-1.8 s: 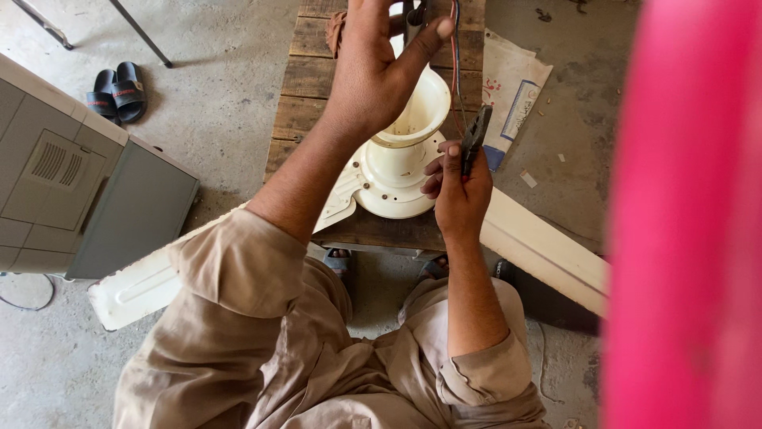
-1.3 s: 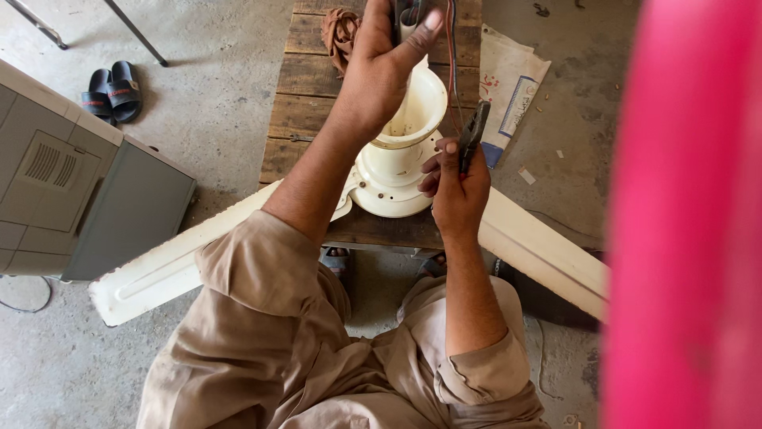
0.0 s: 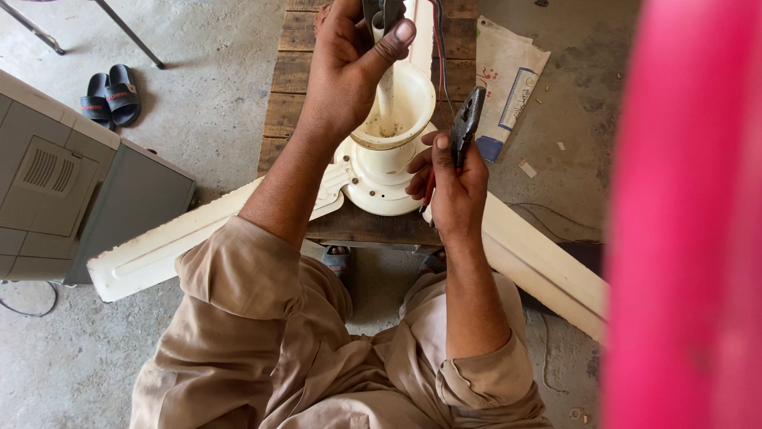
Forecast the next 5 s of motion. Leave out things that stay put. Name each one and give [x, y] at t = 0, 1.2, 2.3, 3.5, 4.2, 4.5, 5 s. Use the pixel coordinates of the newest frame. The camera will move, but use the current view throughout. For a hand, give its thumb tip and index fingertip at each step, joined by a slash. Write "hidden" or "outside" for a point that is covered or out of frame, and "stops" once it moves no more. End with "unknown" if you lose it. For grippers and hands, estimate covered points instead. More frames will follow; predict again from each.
red-handled pliers: [462, 129] [436, 115] [408, 146] [430, 154] [464, 130] [466, 127] [458, 126]
left hand: [407, 35]/outside [385, 57]/[390, 11] [381, 67]/[416, 37] [390, 88]/[424, 58] [399, 85]/[433, 42] [401, 82]/[435, 34] [398, 84]/[434, 42]
right hand: [445, 138]/[429, 141] [427, 129]/[399, 131] [417, 154]/[370, 169] [432, 171]/[395, 182] [456, 150]/[482, 98] [466, 157]/[479, 115] [461, 152]/[469, 115]

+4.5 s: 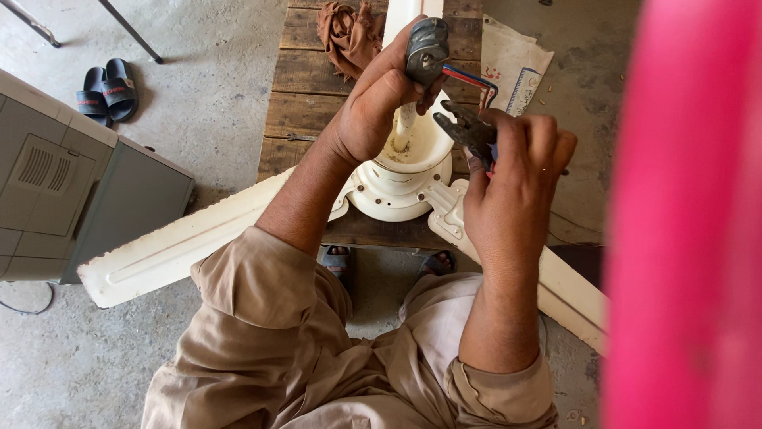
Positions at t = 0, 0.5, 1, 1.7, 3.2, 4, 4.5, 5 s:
red-handled pliers: [475, 132] [467, 131] [468, 132] [472, 134] [475, 133] [470, 159] [462, 147] [463, 124]
left hand: [411, 86]/[446, 38] [408, 89]/[445, 46] [412, 94]/[443, 63] [416, 94]/[444, 69] [420, 94]/[454, 56] [413, 80]/[435, 21] [408, 76]/[430, 44] [412, 84]/[427, 42]
right hand: [473, 162]/[489, 121] [469, 157]/[478, 120] [471, 157]/[479, 122] [479, 158]/[481, 120] [478, 153]/[485, 127] [431, 173]/[434, 148] [461, 153]/[472, 123] [469, 153]/[477, 119]

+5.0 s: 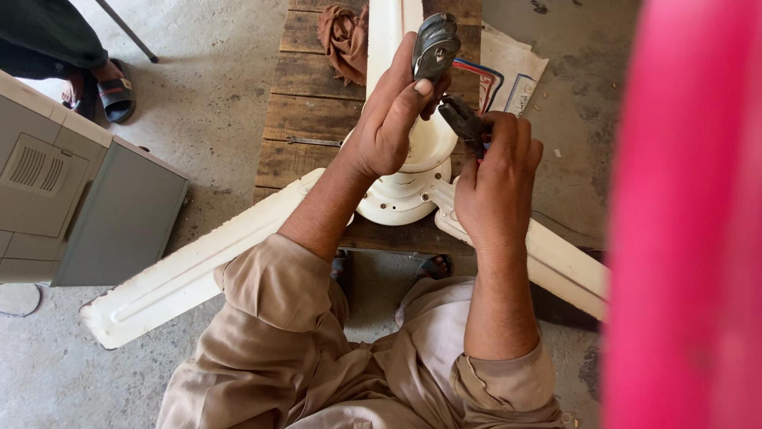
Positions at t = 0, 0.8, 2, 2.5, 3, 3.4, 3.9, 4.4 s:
red-handled pliers: [468, 126] [471, 127] [474, 126] [478, 126] [478, 129] [478, 128] [480, 129] [495, 137]
left hand: [422, 86]/[436, 45] [427, 92]/[443, 58] [426, 94]/[447, 58] [428, 93]/[449, 64] [429, 96]/[451, 61] [431, 96]/[452, 53] [432, 98]/[453, 60] [429, 96]/[447, 52]
right hand: [473, 155]/[482, 122] [479, 156]/[483, 125] [482, 153]/[486, 129] [484, 153]/[490, 126] [484, 153]/[489, 127] [486, 155]/[491, 127] [488, 151]/[495, 131] [505, 161]/[516, 141]

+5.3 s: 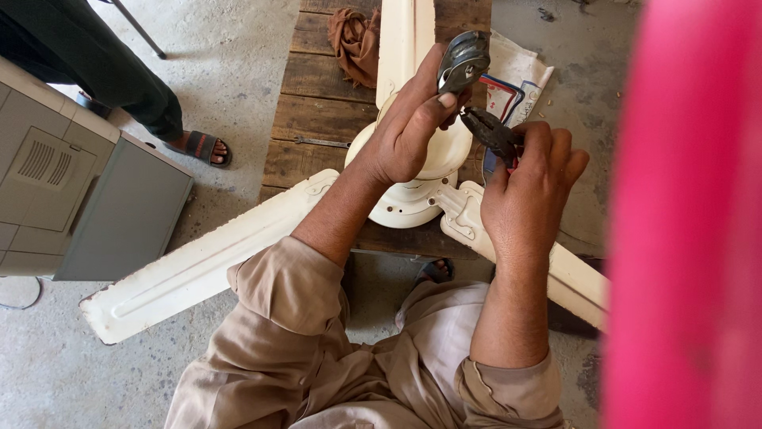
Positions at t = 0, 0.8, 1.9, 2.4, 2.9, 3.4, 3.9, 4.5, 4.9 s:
red-handled pliers: [498, 137] [504, 142] [480, 174] [455, 175] [447, 163] [518, 131] [522, 102] [513, 93] [512, 91]
left hand: [447, 103]/[468, 60] [450, 101]/[466, 74] [438, 90]/[444, 64] [440, 87]/[445, 74] [440, 90]/[444, 67] [441, 89]/[449, 61] [443, 93]/[457, 66] stops
right hand: [502, 157]/[515, 137] [512, 163]/[525, 155] [453, 205]/[447, 200] [448, 198]/[427, 186] [437, 179]/[421, 169] [534, 145]/[539, 127] [604, 93]/[588, 88] [587, 74]/[581, 55] [589, 76]/[586, 61]

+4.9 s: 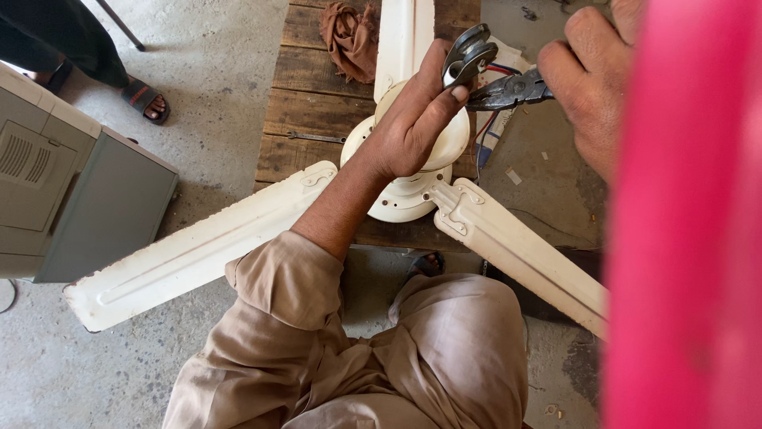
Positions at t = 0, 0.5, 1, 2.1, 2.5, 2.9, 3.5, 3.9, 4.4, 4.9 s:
red-handled pliers: [523, 87] [523, 88] [524, 90] [527, 105] [530, 110] [538, 113] [545, 115] [535, 121] [492, 194] [439, 158]
cream ceiling fan with downrod: [401, 180] [400, 180] [400, 180] [400, 184] [395, 186] [397, 186] [396, 188] [393, 187] [394, 182] [383, 180]
right hand: [599, 73]/[597, 58] [602, 69]/[612, 63] [598, 69]/[604, 71] [611, 99]/[608, 103] [593, 106]/[595, 107] [554, 123]/[568, 123] [559, 137]/[580, 134] [555, 143]/[563, 144] [475, 205]/[471, 183] [417, 186]/[410, 162]

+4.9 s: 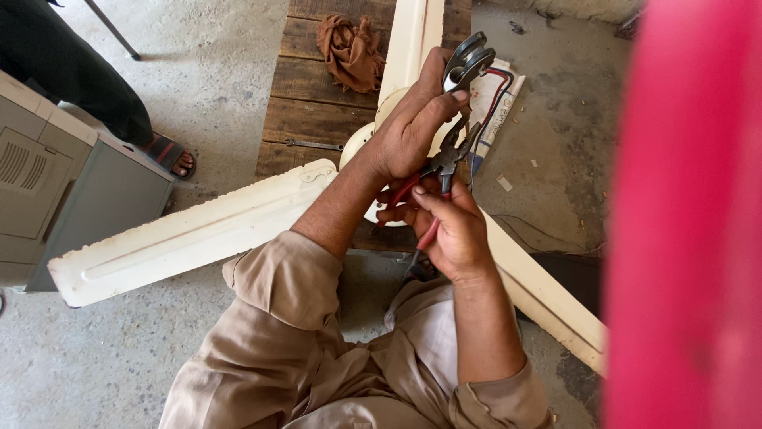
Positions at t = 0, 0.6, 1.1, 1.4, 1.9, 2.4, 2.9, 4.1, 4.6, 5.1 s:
red-handled pliers: [445, 161] [452, 161] [445, 158] [447, 158] [445, 155] [448, 154] [452, 161] [479, 167] [505, 164] [503, 158]
cream ceiling fan with downrod: [391, 182] [397, 182] [392, 183] [391, 185] [397, 186] [400, 188] [400, 189] [405, 187] [408, 187] [408, 192]
left hand: [459, 95]/[472, 67] [457, 102]/[473, 77] [458, 104]/[474, 85] [453, 103]/[469, 88] [462, 108]/[473, 80] [474, 105]/[480, 81] [482, 108]/[485, 75] [456, 137]/[457, 61] [474, 133]/[465, 76] [464, 137]/[446, 72]
right hand: [423, 189]/[416, 165] [454, 176]/[416, 170] [448, 171]/[410, 170] [445, 171]/[410, 168] [442, 168]/[413, 161] [442, 166]/[419, 153] [438, 169]/[425, 155] [441, 181]/[453, 154] [459, 163]/[482, 132] [462, 159]/[474, 132]

